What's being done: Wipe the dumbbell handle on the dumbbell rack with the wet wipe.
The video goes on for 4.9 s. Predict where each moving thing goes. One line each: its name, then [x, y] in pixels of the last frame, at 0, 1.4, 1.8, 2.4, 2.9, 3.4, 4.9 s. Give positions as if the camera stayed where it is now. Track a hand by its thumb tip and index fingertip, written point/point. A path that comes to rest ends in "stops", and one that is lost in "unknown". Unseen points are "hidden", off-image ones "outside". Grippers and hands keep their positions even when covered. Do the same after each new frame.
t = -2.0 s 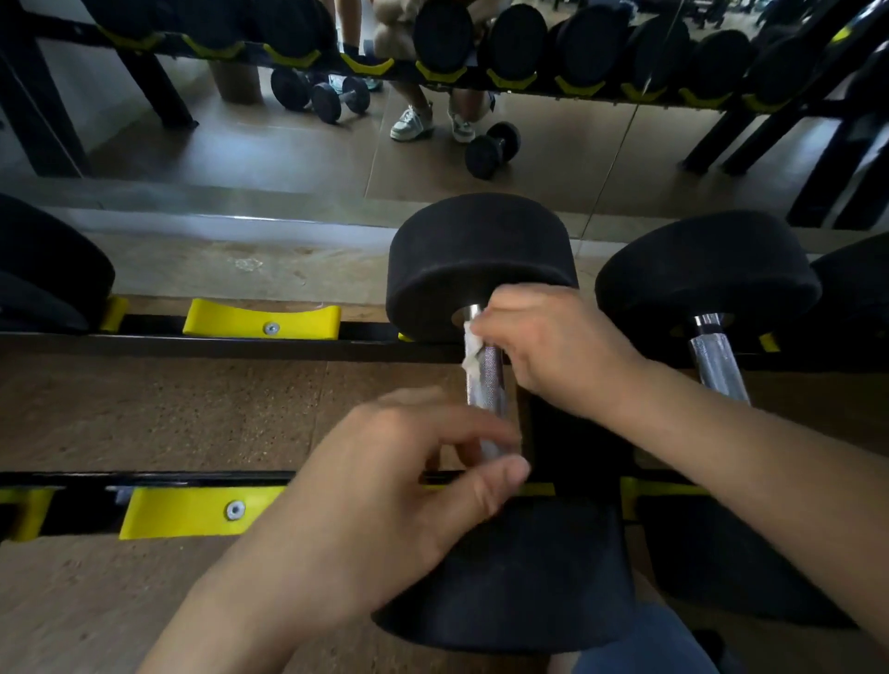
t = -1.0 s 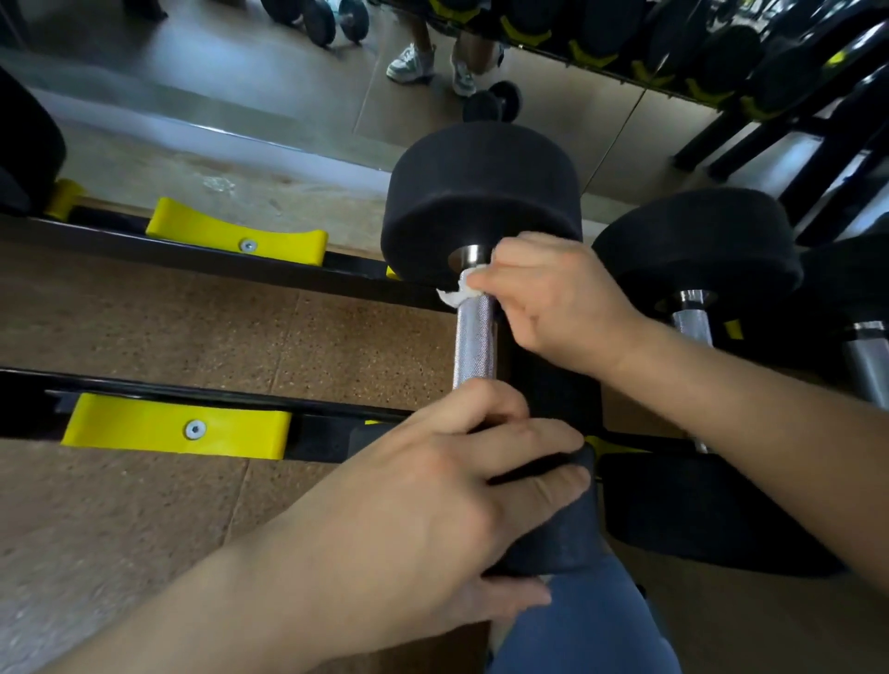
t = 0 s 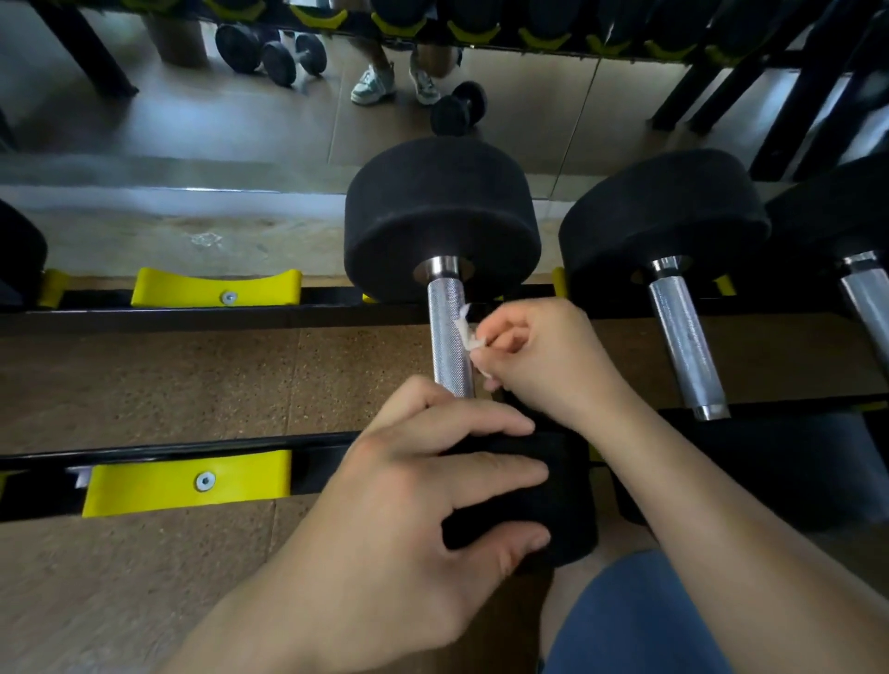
crumpled off-white wet wipe: [468, 332] [465, 296] [458, 290] [482, 358] [492, 412] [477, 396] [476, 407]
left hand: [552, 521]/[546, 460] [461, 329]/[467, 308] [458, 346]/[459, 332] [482, 361]/[471, 347] [480, 415]/[492, 412] [460, 400]/[472, 392] [462, 395]/[473, 392]
right hand: [471, 342]/[467, 342] [459, 298]/[475, 295] [456, 298]/[459, 288] [467, 353]/[469, 351] [491, 392]/[484, 376] [482, 375]/[469, 344] [494, 338]/[464, 321]

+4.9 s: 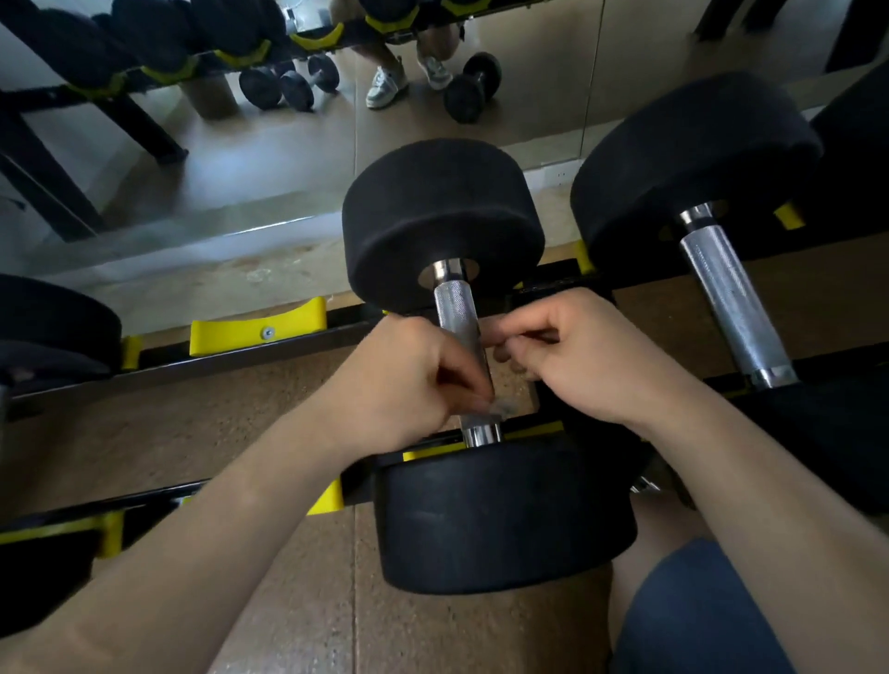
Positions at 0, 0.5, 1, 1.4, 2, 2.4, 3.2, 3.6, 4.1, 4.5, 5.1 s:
crumpled off-white wet wipe: [496, 409] [477, 418] [446, 299] [452, 303] [461, 308] [468, 312] [438, 342] [464, 293] [485, 336] [344, 267] hidden
left hand: [480, 398]/[490, 395] [464, 412]/[459, 403] [432, 301]/[439, 295] [467, 299]/[469, 298] [483, 319]/[492, 321] [464, 321]/[473, 315] [396, 367]/[409, 349] [417, 352]/[437, 336] [500, 506]/[468, 444] [496, 497]/[447, 443] unknown
right hand: [504, 335]/[469, 324] [474, 405]/[463, 382] [470, 334]/[462, 327] [511, 310]/[478, 285] [528, 328]/[490, 301] [493, 322]/[465, 293] [449, 331]/[457, 341] [471, 293]/[473, 312] [479, 336]/[486, 356] [471, 416]/[474, 432] unknown

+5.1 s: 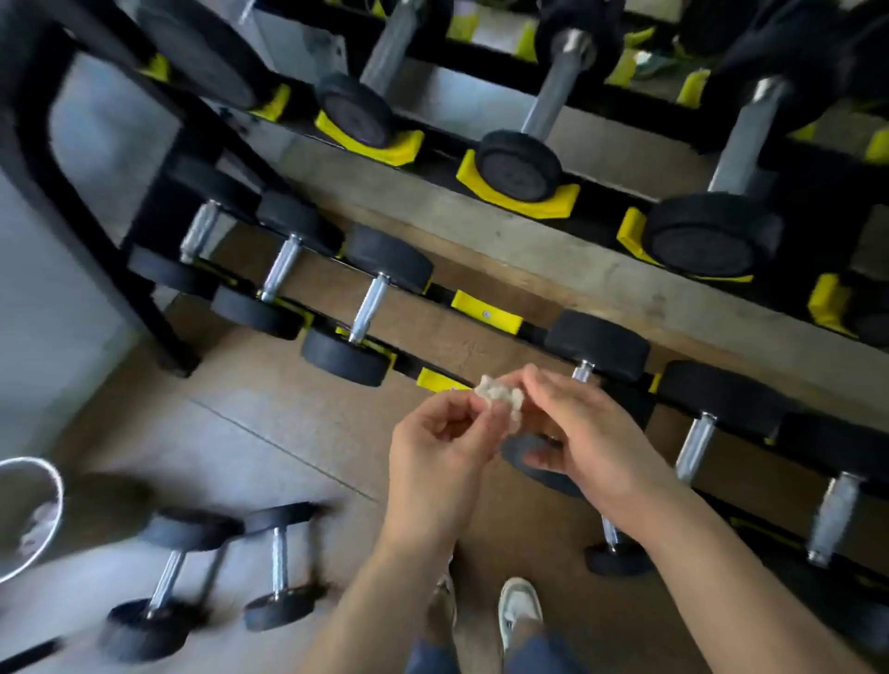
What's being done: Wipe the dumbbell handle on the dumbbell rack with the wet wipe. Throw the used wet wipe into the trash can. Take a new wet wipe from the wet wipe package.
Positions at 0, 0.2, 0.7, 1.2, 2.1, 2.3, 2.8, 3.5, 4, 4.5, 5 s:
crumpled off-white wet wipe: [500, 399] [461, 472] hidden hidden outside hidden hidden hidden hidden hidden hidden
left hand: [512, 403]/[503, 412] [476, 471]/[471, 462] unknown
right hand: [508, 377]/[489, 394] [464, 485]/[445, 459] unknown

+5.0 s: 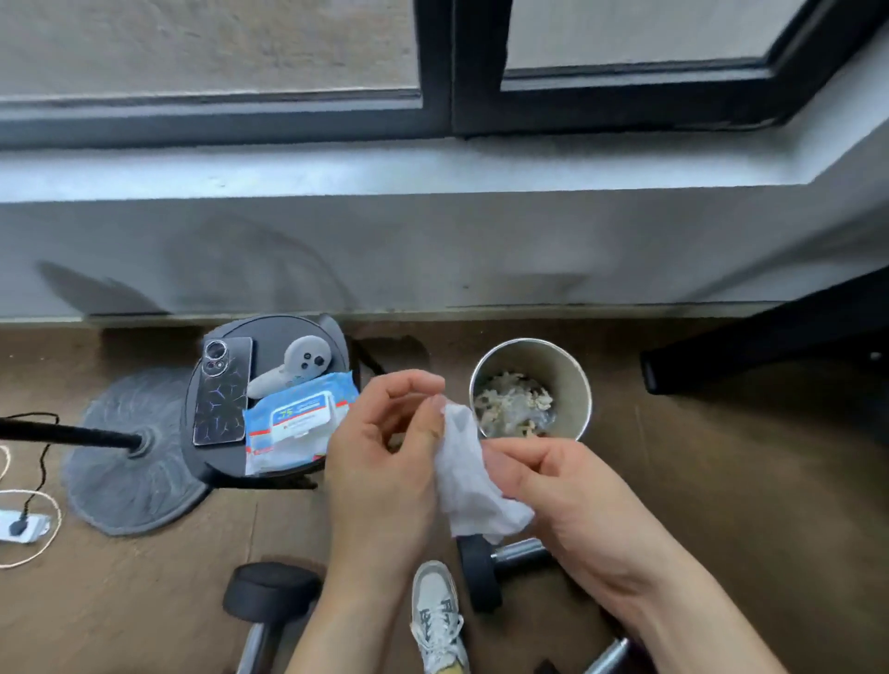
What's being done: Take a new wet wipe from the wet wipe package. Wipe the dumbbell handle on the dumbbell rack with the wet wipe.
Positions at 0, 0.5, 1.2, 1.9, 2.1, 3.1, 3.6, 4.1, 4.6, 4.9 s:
clean white wet wipe: [475, 479] hidden hidden hidden hidden hidden outside outside outside outside

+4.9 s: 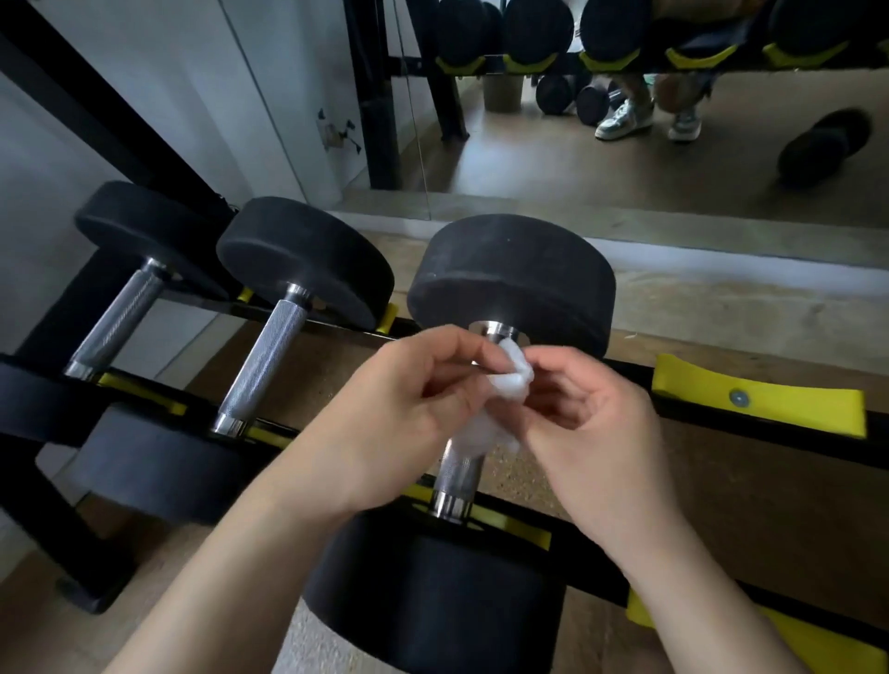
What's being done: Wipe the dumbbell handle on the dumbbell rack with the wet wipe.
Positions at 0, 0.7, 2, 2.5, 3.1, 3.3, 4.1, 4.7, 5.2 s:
clean white wet wipe: [500, 392] [427, 438] [490, 363] [495, 381] [474, 376] [485, 381] [452, 411] [447, 403] [482, 364]
left hand: [490, 385]/[515, 371] [422, 489]/[417, 452] [480, 375]/[497, 355] [479, 368]/[505, 346] [471, 349]/[476, 351] [490, 358]/[481, 375] [443, 429]/[446, 412] [391, 565]/[380, 449] [415, 569]/[381, 428]
right hand: [492, 404]/[494, 364] [472, 440]/[439, 450] [517, 382]/[499, 374] [519, 401]/[496, 387] [488, 390]/[471, 401] [491, 400]/[487, 368] [462, 428]/[456, 407] [491, 403]/[466, 408] [503, 392]/[483, 375]

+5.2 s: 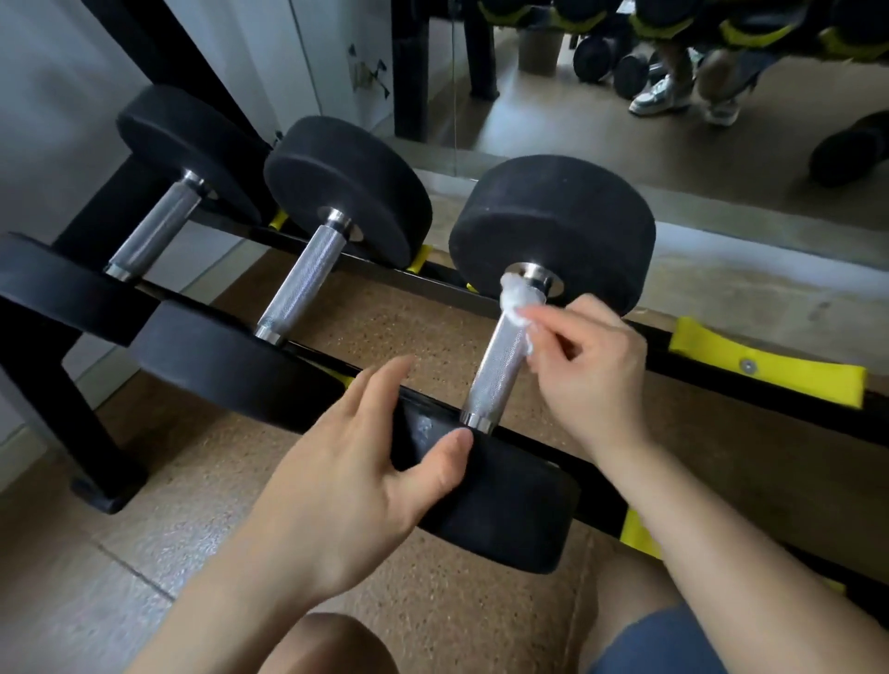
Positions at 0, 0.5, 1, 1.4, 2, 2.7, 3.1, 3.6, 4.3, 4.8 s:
clean white wet wipe: [518, 302] [515, 369] [491, 394] [510, 326] [507, 295] [496, 385] [506, 378] [517, 369] [540, 299] [482, 369]
left hand: [472, 443]/[427, 342] [484, 343]/[515, 333] [473, 342]/[497, 346] [484, 352]/[508, 337] [493, 287]/[507, 292] [475, 406]/[469, 395] [517, 413]/[517, 407] [530, 364]/[526, 359] [535, 291]/[554, 278] [481, 391]/[512, 367]
right hand: [535, 330]/[518, 312] [518, 367]/[519, 349] [483, 393]/[468, 384] [519, 313]/[508, 326] [531, 301]/[528, 282] [520, 367]/[515, 339] [508, 406]/[516, 392] [536, 352]/[532, 330] [546, 323]/[539, 298] [493, 368]/[489, 370]

